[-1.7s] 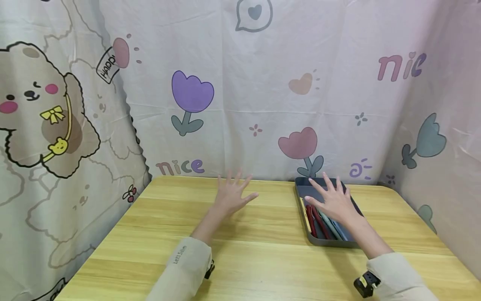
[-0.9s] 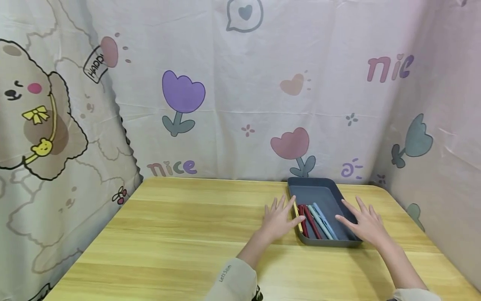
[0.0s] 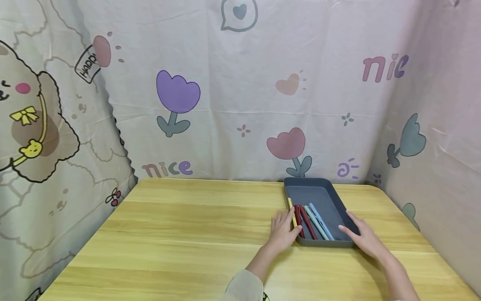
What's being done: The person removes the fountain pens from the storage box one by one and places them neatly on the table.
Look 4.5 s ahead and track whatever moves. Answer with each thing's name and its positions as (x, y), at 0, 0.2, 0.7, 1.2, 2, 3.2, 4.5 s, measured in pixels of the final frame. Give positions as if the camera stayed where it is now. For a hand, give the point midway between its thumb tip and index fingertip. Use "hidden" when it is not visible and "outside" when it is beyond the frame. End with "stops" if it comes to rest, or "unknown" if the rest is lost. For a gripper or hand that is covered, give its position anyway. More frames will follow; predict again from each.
dark gray storage box: (319, 212) (319, 212) (318, 212) (314, 212) (301, 213) (288, 213) (273, 213)

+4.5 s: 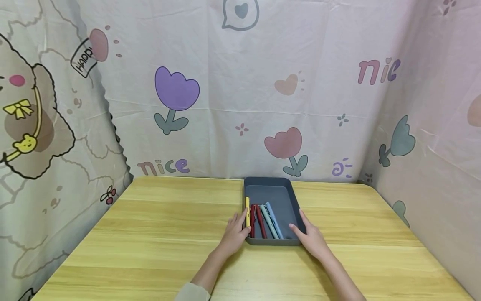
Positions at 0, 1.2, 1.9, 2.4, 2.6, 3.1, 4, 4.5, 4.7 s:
dark gray storage box: (272, 211) (257, 211) (249, 211) (243, 211) (241, 210) (235, 210) (229, 211) stops
left hand: (243, 218) (227, 219) (219, 219) (213, 218) (210, 218) (203, 219) (197, 219) stops
right hand: (293, 219) (276, 218) (267, 218) (261, 218) (258, 218) (252, 218) (246, 220) stops

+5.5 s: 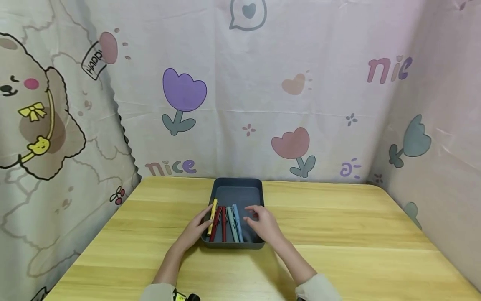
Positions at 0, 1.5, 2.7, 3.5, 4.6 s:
blue fountain pen: (238, 222) (240, 222) (242, 221) (258, 213) (276, 216)
right hand: (239, 217) (233, 227) (235, 225) (251, 217) (271, 220)

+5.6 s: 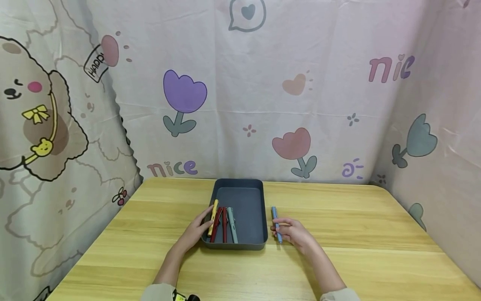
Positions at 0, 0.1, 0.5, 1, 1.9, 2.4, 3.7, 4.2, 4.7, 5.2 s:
right hand: (271, 227) (272, 227) (271, 227) (271, 228) (271, 231) (271, 231) (272, 230) (272, 224) (254, 218) (234, 223)

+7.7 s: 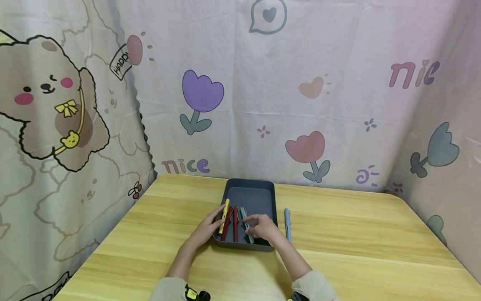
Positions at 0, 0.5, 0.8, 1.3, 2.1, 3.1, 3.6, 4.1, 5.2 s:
pale green fountain pen: (247, 225) (250, 223) (255, 221) (269, 220) (290, 219) (301, 222) (301, 225) stops
right hand: (239, 229) (242, 225) (247, 224) (261, 221) (284, 220) (295, 224) (296, 227) stops

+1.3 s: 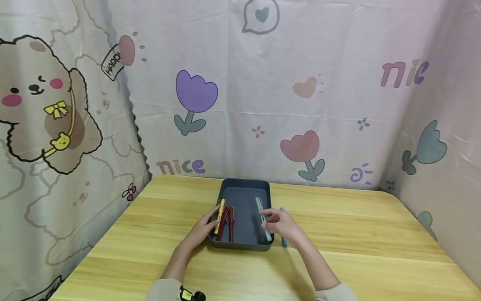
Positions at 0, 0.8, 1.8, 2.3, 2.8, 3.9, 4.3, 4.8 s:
pale green fountain pen: (264, 219) (285, 218) (296, 221) (296, 224) stops
right hand: (256, 221) (279, 220) (290, 223) (291, 226) stops

